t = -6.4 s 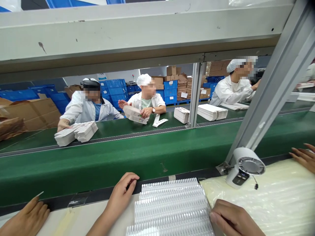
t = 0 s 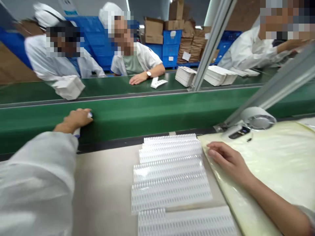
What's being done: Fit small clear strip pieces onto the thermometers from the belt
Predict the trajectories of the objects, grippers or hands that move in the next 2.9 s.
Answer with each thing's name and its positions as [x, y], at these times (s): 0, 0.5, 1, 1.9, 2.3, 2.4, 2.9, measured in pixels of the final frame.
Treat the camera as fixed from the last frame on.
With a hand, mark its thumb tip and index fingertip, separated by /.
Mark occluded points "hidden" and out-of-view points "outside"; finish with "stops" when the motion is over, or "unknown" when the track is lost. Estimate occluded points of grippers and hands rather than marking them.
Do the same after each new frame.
white and purple thermometer: [83, 123] [143, 160] hidden hidden hidden hidden hidden
left hand: [97, 111]/[92, 111] [143, 118]/[132, 107] [171, 138]/[165, 125] [173, 144]/[167, 132] [191, 161]/[182, 142] [193, 162]/[184, 143] [189, 157]/[182, 142]
right hand: [208, 150]/[206, 150] [184, 215]/[183, 220] [171, 212]/[171, 219] outside [190, 153]/[192, 157] [188, 154]/[191, 157] [187, 154]/[190, 159]

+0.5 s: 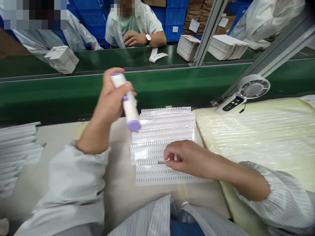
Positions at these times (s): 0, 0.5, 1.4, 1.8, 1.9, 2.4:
left hand: [135, 83]/[124, 71] [161, 103]/[157, 92] [164, 109]/[159, 100] [177, 121]/[172, 107] [179, 122]/[174, 109] [176, 119]/[173, 108]
right hand: [170, 164]/[168, 166] [161, 164]/[160, 168] [172, 172]/[176, 177] [176, 113]/[179, 116] [175, 114]/[177, 117] [174, 114]/[176, 119]

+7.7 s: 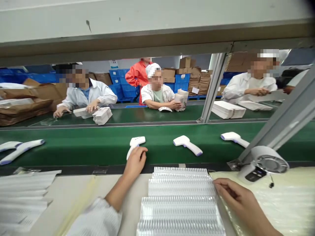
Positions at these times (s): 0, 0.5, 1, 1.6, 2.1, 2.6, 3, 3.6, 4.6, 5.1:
white and purple thermometer: [134, 146] [150, 141] [160, 162] [169, 170] [174, 184] [174, 186] [196, 222] outside [202, 211] [185, 143]
white and purple thermometer: [22, 150] [22, 150] [22, 150] [22, 150] [22, 150] [22, 150] [22, 150] [22, 150] [22, 150] [94, 152]
sheet of small clear strip pieces: [180, 229] [180, 229] [180, 229] outside outside outside outside stops
left hand: [144, 150]/[147, 149] [150, 136]/[149, 127] [162, 150]/[159, 138] [170, 155]/[167, 143] [178, 163]/[171, 150] [177, 162]/[169, 150] [194, 179]/[183, 162] [196, 187]/[192, 171] [177, 167]/[182, 162] [129, 136]/[127, 130]
right hand: [214, 183]/[211, 184] outside outside outside outside outside [208, 188]/[214, 202] [196, 182]/[199, 193] [198, 179]/[195, 175] [191, 150]/[188, 143]

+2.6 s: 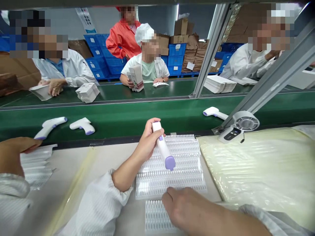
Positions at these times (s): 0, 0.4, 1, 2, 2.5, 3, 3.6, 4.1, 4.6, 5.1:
white and purple thermometer: [163, 146] [179, 165] [190, 171] [184, 158] [175, 116] [203, 115] stops
white and purple thermometer: [50, 127] [50, 127] [50, 127] [50, 127] [80, 125] [98, 132] [141, 150] [193, 170] stops
left hand: [166, 129]/[159, 120] [180, 139]/[172, 129] [181, 144]/[179, 135] [166, 131]/[171, 128] [119, 111]/[115, 105] unknown
right hand: [175, 210]/[171, 218] [190, 140]/[194, 151] [182, 141]/[184, 148] [183, 138]/[181, 137] [180, 122]/[178, 116] [168, 200]/[168, 210] [167, 203]/[169, 210] [178, 142]/[180, 144] stops

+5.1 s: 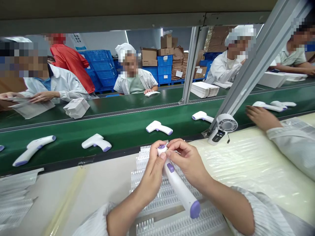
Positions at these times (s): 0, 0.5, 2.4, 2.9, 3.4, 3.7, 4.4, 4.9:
white and purple thermometer: [177, 180] [149, 153] [172, 126] stops
white and purple thermometer: [33, 149] [33, 149] [33, 149] [33, 149] [33, 149] [33, 149] [139, 163] [184, 193]
left hand: [163, 149]/[165, 145] [139, 138]/[140, 130] unknown
right hand: [166, 152]/[169, 153] [157, 151]/[153, 151] [194, 144]/[190, 143] [170, 206]/[170, 214] [161, 222]/[160, 235] [160, 227]/outside [170, 145]/[174, 153] [168, 146]/[172, 150]

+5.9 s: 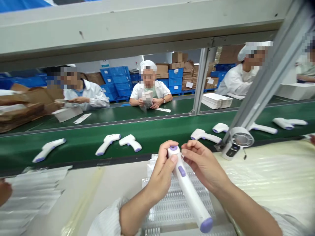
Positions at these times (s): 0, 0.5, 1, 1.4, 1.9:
white and purple thermometer: [188, 187] [169, 131] [172, 142] stops
white and purple thermometer: [107, 143] [113, 138] [126, 142] [140, 146] [144, 150]
left hand: [174, 152]/[174, 145] [134, 134]/[132, 126] unknown
right hand: [181, 150]/[186, 150] [175, 138]/[173, 132] [165, 215]/[164, 220] [168, 235]/outside outside

